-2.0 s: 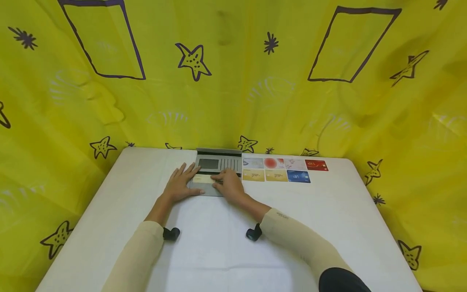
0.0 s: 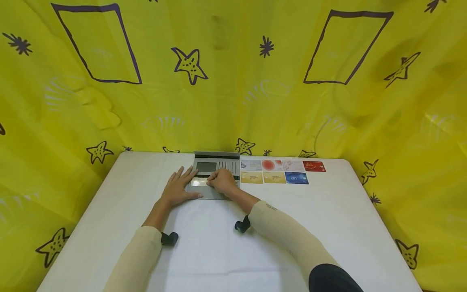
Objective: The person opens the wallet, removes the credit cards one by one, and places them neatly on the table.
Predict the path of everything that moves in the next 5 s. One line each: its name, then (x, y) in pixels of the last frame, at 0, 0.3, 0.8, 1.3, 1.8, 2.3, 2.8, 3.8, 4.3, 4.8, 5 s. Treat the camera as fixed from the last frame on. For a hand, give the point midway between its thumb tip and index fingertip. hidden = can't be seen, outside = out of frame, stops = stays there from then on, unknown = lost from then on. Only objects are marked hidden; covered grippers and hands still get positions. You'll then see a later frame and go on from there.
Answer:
gold credit card: (201, 183) (201, 182) (201, 181) (201, 181) (205, 177) (207, 176) (209, 178) (222, 178) (238, 180) (246, 179) (251, 179)
right hand: (210, 183) (210, 182) (210, 178) (210, 176) (214, 171) (214, 174) (215, 179) (229, 178) (244, 180) (253, 179) (258, 179)

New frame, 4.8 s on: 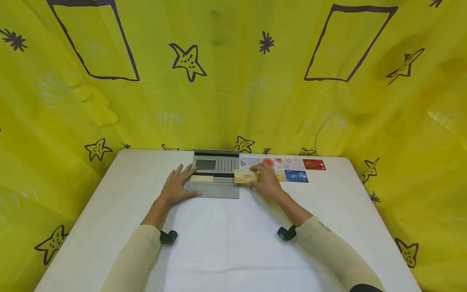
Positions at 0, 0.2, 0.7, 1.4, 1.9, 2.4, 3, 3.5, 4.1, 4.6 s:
gold credit card: (245, 177) (251, 177) (267, 175) (283, 175) (292, 176) (305, 176) (318, 177) stops
right hand: (253, 177) (258, 177) (275, 176) (291, 177) (302, 178) (315, 179) (329, 180) (331, 181) (328, 179) (329, 178)

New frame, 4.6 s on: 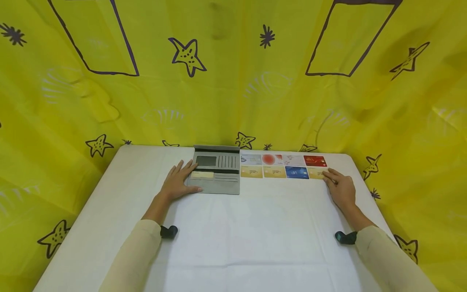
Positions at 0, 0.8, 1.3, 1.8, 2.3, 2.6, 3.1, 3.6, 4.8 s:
right hand: (329, 175) (332, 172) (332, 173) (332, 169) (301, 170) (286, 169) (270, 166) (260, 165) (230, 167)

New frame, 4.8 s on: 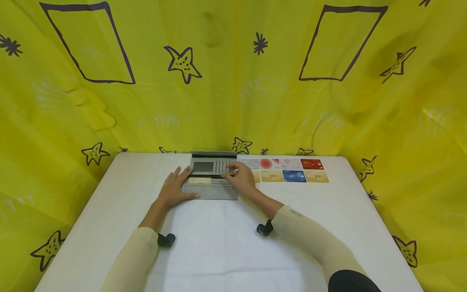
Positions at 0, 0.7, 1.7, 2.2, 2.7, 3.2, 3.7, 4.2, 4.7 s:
right hand: (227, 171) (214, 175) (209, 179) stops

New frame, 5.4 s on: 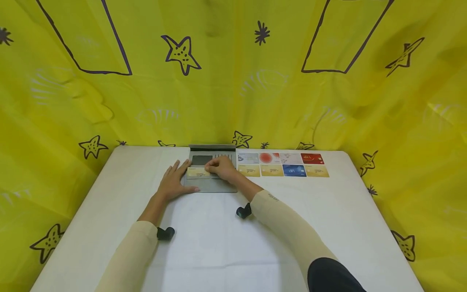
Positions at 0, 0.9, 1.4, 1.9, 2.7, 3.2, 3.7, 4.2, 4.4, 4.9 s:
gold credit card: (198, 172) (201, 165) (204, 160) (209, 161) (214, 162) (215, 161) (222, 164) (231, 168) (233, 168) (240, 172)
right hand: (208, 169) (212, 161) (216, 157) (219, 155) (221, 161) (223, 161) (230, 164) (239, 168) (242, 169) (249, 173)

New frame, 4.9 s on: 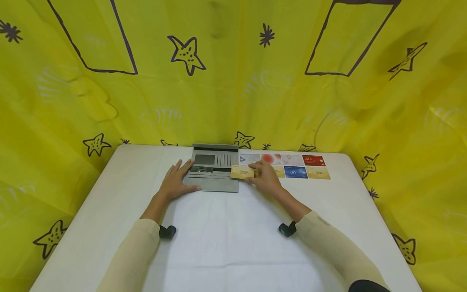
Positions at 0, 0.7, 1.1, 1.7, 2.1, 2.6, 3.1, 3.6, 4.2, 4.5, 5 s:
gold credit card: (242, 172) (249, 182) stops
right hand: (251, 173) (260, 181) (261, 185) (261, 186) (260, 184) (260, 184) (253, 178) (244, 174) (231, 167) (226, 165) (220, 164)

